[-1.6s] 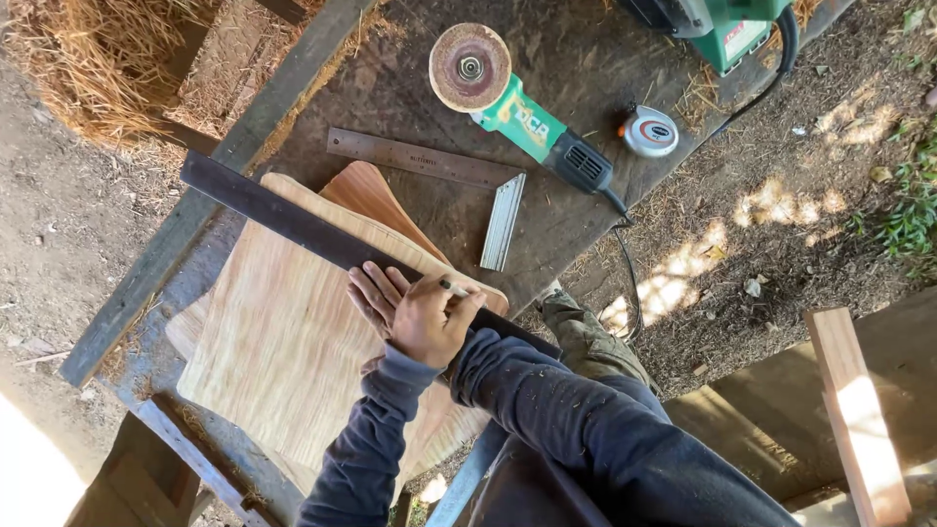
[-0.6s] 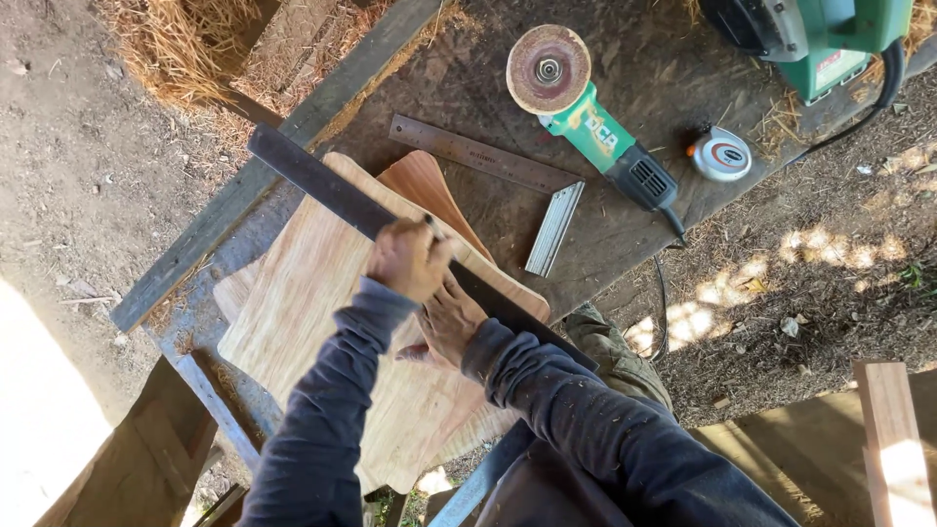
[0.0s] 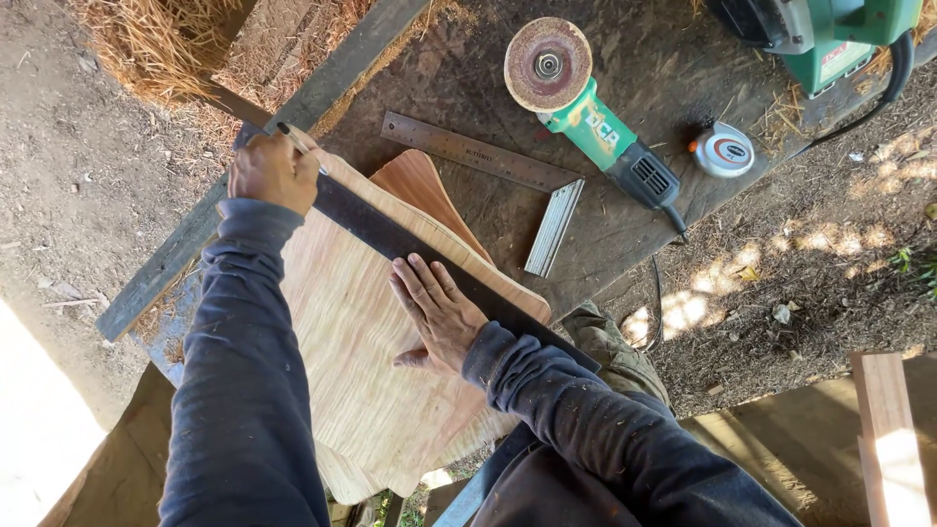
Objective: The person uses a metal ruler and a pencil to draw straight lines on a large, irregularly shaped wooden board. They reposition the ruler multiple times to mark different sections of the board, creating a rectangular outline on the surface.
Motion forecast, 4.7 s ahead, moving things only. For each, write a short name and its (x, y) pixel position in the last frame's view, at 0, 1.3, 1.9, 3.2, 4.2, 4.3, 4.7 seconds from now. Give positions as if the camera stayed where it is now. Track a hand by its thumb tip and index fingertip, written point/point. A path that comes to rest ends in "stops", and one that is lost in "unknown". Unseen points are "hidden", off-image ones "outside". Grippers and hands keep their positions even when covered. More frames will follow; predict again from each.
large dark metal framing square: (432, 259) (448, 260) (435, 302) (281, 338) (244, 355) (234, 379) (206, 396)
slim silver marking pencil: (296, 142) (444, 413) (452, 492) (241, 503) (243, 522) outside (237, 425)
large wavy-edged wooden board: (366, 319) (366, 319) (366, 319) (391, 308) (359, 304) (355, 324) (367, 302)
left hand: (315, 157)/(302, 158) (479, 431)/(468, 414) (503, 491)/(473, 487) (283, 506)/(264, 507) outside/(263, 522) outside/(249, 523) (295, 402)/(260, 414)
right hand: (393, 366)/(398, 272) (480, 341)/(480, 278) (526, 404)/(540, 408) (505, 334)/(561, 287) (489, 441)/(422, 424) (491, 456)/(443, 415) (483, 404)/(515, 323)

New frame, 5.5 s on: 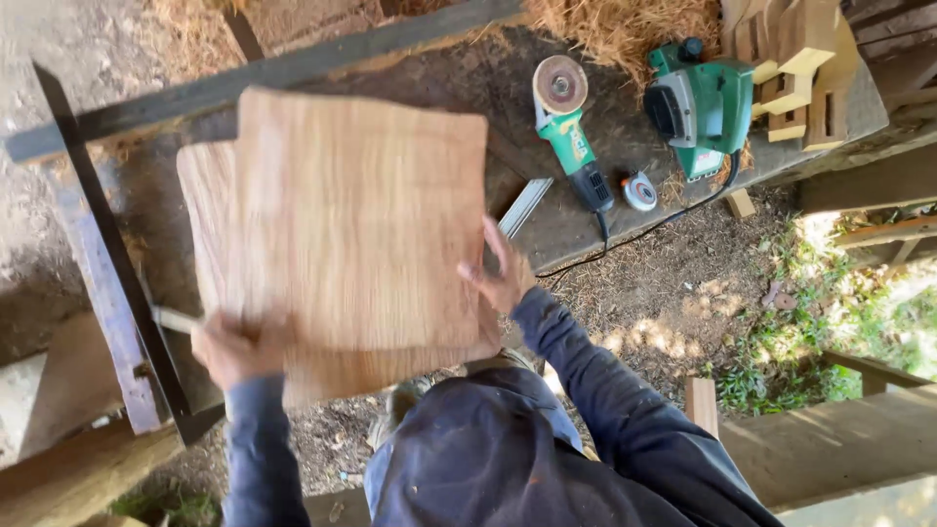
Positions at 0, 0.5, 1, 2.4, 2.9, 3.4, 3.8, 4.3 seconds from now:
slim silver marking pencil: (183, 322) (352, 296) (417, 187) (411, 186) (411, 187) (415, 175) stops
large wavy-edged wooden board: (363, 222) (347, 262) (323, 287) stops
small try square with silver handle: (515, 164) (497, 130) (536, 144) (524, 164) stops
left hand: (278, 313)/(232, 318) (406, 308)/(367, 283) (451, 190)/(419, 165) (439, 196)/(430, 170) (440, 197)/(432, 166) (423, 163)/(422, 157) (428, 158)/(428, 142) (429, 164)/(432, 147)
right hand: (459, 264)/(488, 212) (513, 162)/(517, 126) (539, 175)/(550, 136) (531, 192)/(520, 162) stops

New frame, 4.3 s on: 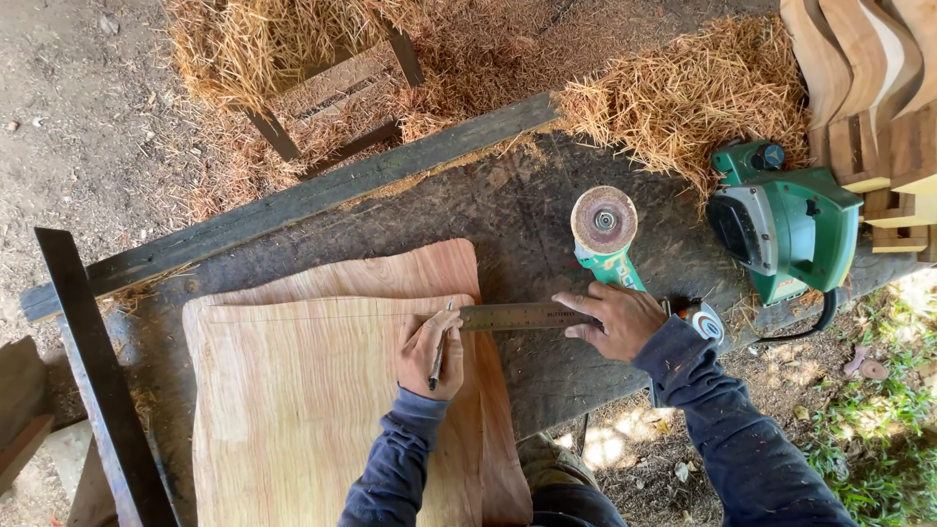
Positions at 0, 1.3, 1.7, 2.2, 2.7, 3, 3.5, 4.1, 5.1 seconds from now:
slim silver marking pencil: (441, 348) (439, 352) (440, 352) (413, 350) outside outside outside outside outside
small try square with silver handle: (561, 315) (560, 315) (559, 314) (566, 308) (623, 476) (588, 525) (564, 506) (557, 501) (558, 499)
left hand: (451, 330)/(455, 312) (452, 332)/(447, 326) (452, 332)/(448, 328) (432, 332)/(434, 322) outside (404, 525)/(374, 499) outside outside outside
right hand: (570, 336)/(559, 295) (570, 336)/(559, 295) (569, 335)/(558, 295) (579, 337)/(571, 294) (636, 503)/(636, 458) outside/(603, 503) outside/(572, 483) (574, 525)/(568, 474) outside/(569, 476)

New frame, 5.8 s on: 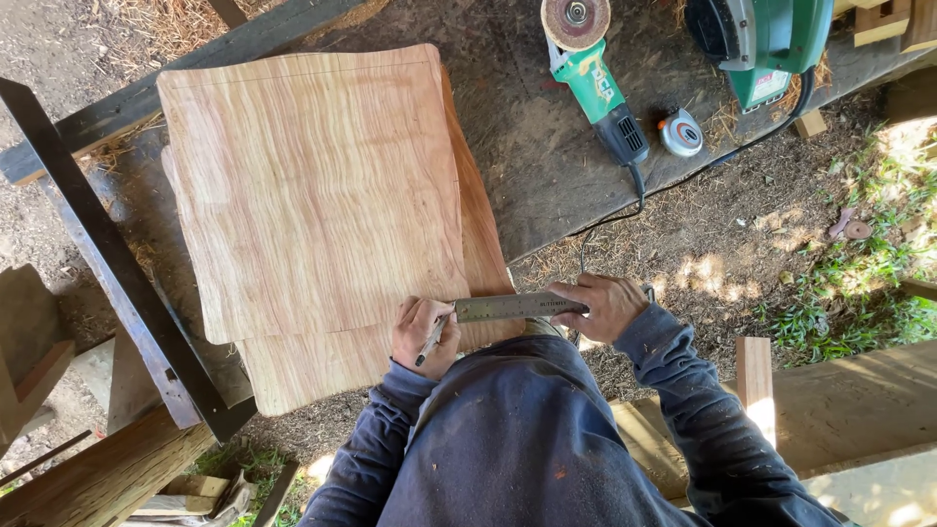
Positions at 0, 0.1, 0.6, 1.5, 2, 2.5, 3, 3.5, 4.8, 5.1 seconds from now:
large dark metal framing square: (120, 268) (120, 268) (145, 240) (166, 310) (391, 240) (422, 239) stops
slim silver marking pencil: (430, 340) (431, 335) (183, 377) (236, 476) (422, 416) (442, 385) stops
small try square with silver handle: (540, 305) (541, 303) (547, 181) (531, 172) (529, 256) stops
left hand: (451, 315)/(449, 309) (449, 315)/(447, 309) (214, 344)/(166, 361) (254, 429)/(252, 441) (431, 376)/(413, 387) (456, 354)/(438, 363) stops
right hand: (556, 326)/(551, 287) (557, 325)/(552, 286) (555, 212)/(559, 167) (529, 208)/(537, 173) (393, 258)/(379, 162) (408, 225)/(394, 124) (411, 226)/(399, 129) stops

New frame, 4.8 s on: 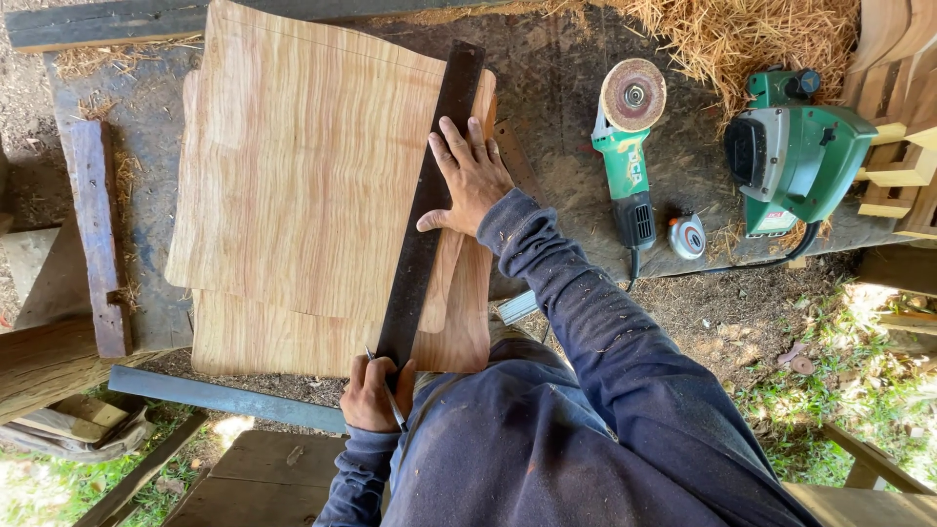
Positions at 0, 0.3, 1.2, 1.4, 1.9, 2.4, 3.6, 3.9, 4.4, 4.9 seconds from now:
large dark metal framing square: (422, 239) (421, 237) (419, 244) (418, 246) (418, 248) (425, 242) (433, 250) (438, 248) (438, 257) (432, 261)
slim silver marking pencil: (388, 391) (387, 387) (396, 393) (399, 394) (398, 394) (405, 371) hidden hidden hidden (509, 150)
left hand: (413, 362)/(390, 367) (413, 361)/(392, 366) (417, 364)/(398, 371) (419, 364)/(400, 370) (418, 365)/(399, 370) (424, 346)/(403, 342) unknown
right hand: (419, 229)/(436, 135) (418, 229)/(435, 134) (425, 227)/(430, 133) (424, 227)/(428, 133) (424, 227)/(428, 132) (427, 228)/(434, 132) (427, 160)/(410, 114) (440, 180)/(409, 125) (437, 181)/(399, 124) (424, 181)/(394, 131)

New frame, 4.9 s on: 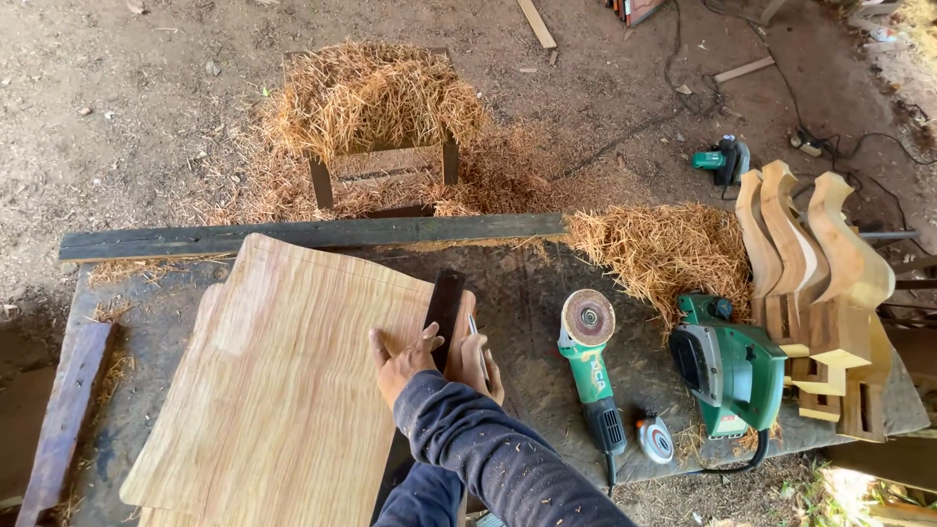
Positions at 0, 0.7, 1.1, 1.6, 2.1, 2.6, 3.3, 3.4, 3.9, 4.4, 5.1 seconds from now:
large dark metal framing square: (401, 454) (404, 479) (388, 459) (392, 441) (385, 441) (379, 446) (157, 414) (119, 393) (126, 365) (127, 357) hidden
slim silver marking pencil: (479, 348) (482, 358) (450, 423) outside outside outside outside outside outside (9, 498) hidden
left hand: (461, 496)/(450, 481) (484, 348)/(476, 328) (466, 424)/(463, 406) outside/(398, 525) outside outside outside outside (108, 494)/(46, 506) (97, 485)/(22, 495) unknown
right hand: (401, 373)/(379, 327) (395, 374)/(373, 334) (393, 365)/(362, 320) (394, 367)/(360, 318) (396, 374)/(357, 319) (393, 361)/(360, 313) outside/(399, 456) outside/(405, 460) outside/(408, 493) outside/(412, 492) outside/(417, 478)

